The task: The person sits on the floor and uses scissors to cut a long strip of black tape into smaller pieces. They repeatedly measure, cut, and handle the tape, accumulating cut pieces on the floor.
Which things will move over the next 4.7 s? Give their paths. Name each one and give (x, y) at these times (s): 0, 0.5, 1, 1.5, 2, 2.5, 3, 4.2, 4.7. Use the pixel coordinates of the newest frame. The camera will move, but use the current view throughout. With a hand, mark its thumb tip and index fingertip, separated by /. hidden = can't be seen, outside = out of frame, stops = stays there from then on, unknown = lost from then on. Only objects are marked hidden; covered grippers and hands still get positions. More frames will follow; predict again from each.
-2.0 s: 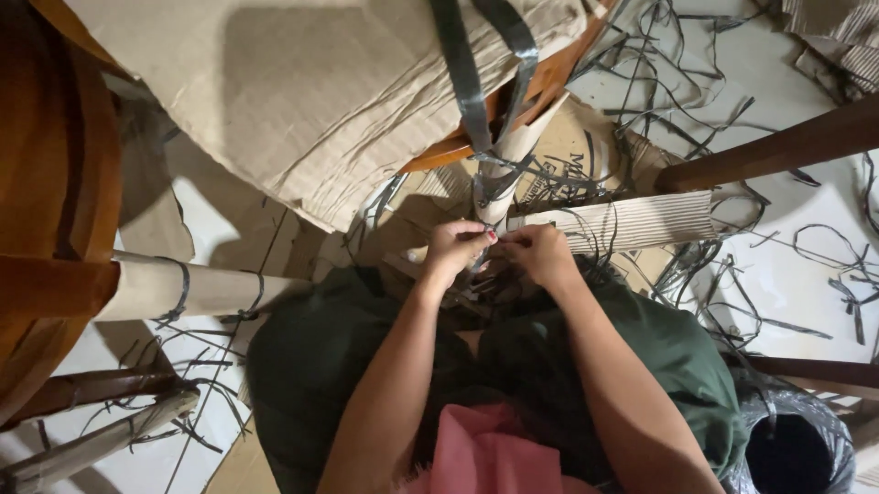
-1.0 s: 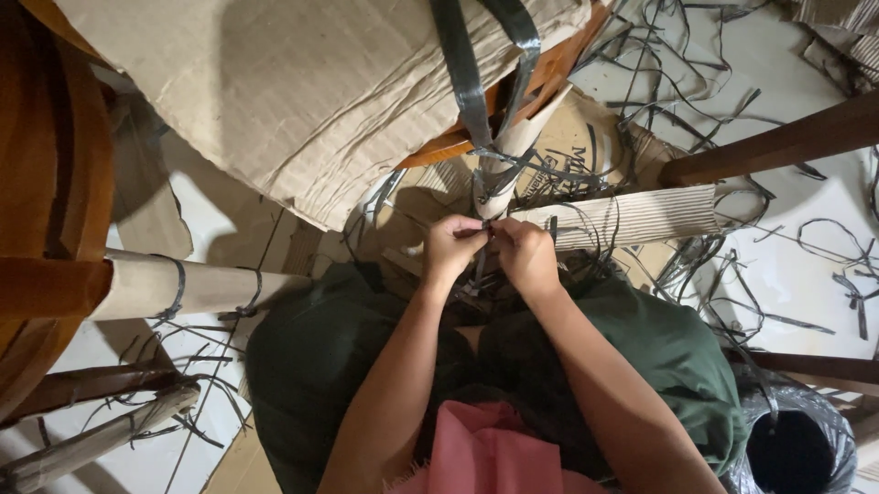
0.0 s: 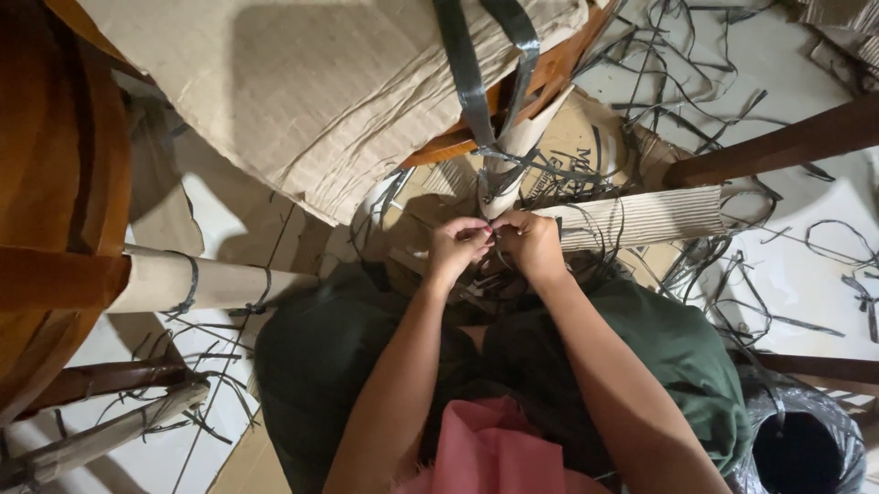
black plastic tape strands: (492, 231) (495, 235) (492, 238) (493, 227) (495, 226) (494, 226) (490, 222) (399, 196) (392, 193)
left hand: (488, 230)/(485, 222) (495, 231)/(492, 224) (493, 226)/(490, 221) (476, 217)/(477, 215) (486, 224)/(485, 212) (480, 226)/(481, 215) (477, 207)/(467, 206) (412, 214)/(370, 200) (391, 201)/(383, 197)
right hand: (502, 230)/(492, 227) (502, 238)/(504, 224) (490, 245)/(489, 247) (503, 236)/(505, 234) (505, 236)/(501, 243) (504, 238)/(500, 243) (508, 239)/(510, 237) (501, 273)/(516, 269) (504, 273)/(517, 265)

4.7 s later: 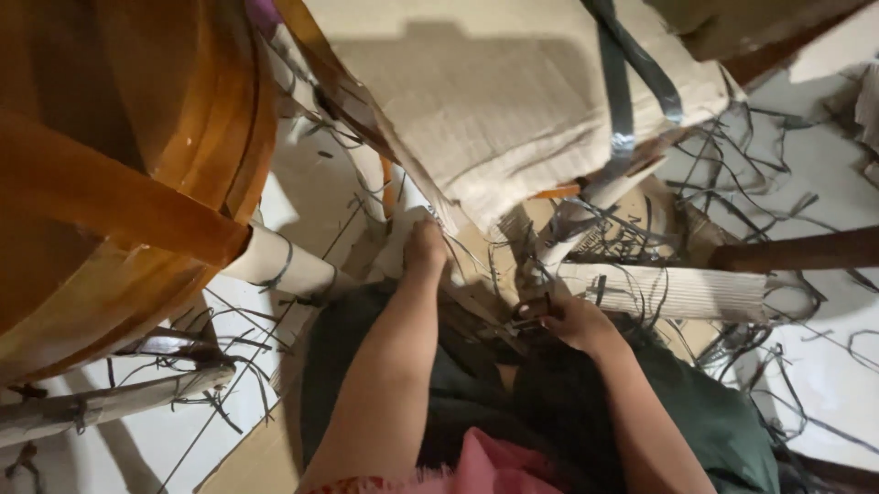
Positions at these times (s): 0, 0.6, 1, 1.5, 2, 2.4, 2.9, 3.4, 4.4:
black plastic tape strands: (439, 224) (502, 303) (523, 305) (483, 255) (489, 250) (489, 254) (519, 292) (535, 295) (519, 290)
black-handled metal scissors: (530, 318) (562, 312) (549, 318) (524, 307) (526, 300) (535, 286) (588, 285) (608, 296) (619, 300)
left hand: (437, 231)/(430, 226) (500, 314)/(493, 310) (519, 330)/(511, 315) (476, 267)/(467, 268) (484, 262)/(475, 262) (489, 273)/(479, 260) (492, 312)/(507, 308) (568, 356)/(546, 295) (533, 303)/(536, 296)
right hand: (539, 318)/(550, 314) (577, 312)/(578, 308) (561, 313)/(558, 315) (533, 315)/(537, 309) (533, 309)/(532, 306) (545, 311)/(544, 305) (602, 309)/(612, 294) (626, 322)/(637, 310) (625, 321)/(635, 314)

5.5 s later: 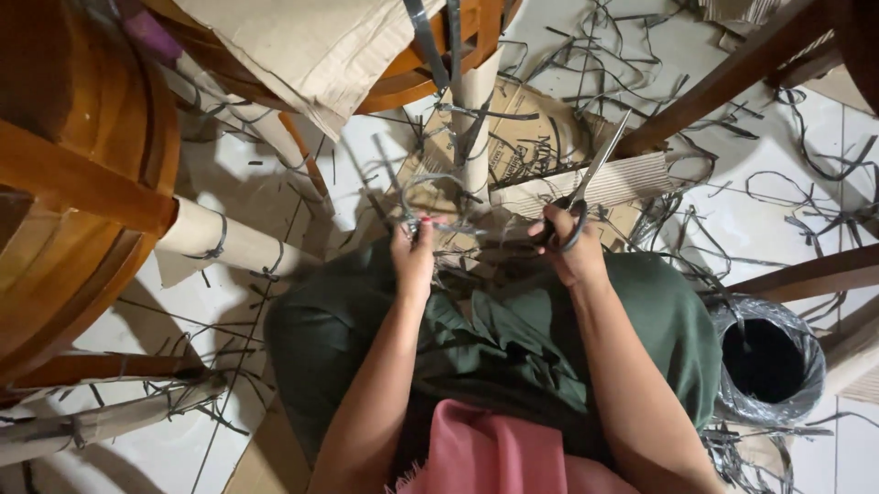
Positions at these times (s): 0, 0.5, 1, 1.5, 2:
black plastic tape strands: (426, 221) (390, 233) (383, 231) (404, 215) (515, 207)
black-handled metal scissors: (578, 195) (560, 190) (590, 187) (633, 205) (628, 227)
left hand: (426, 217)/(423, 214) (376, 216)/(390, 214) (374, 221)/(389, 219) (382, 185)/(396, 190) (518, 217)/(530, 229)
right hand: (544, 205)/(543, 217) (530, 216)/(536, 206) (562, 212)/(566, 217) (612, 237)/(622, 239) (608, 270)/(622, 275)

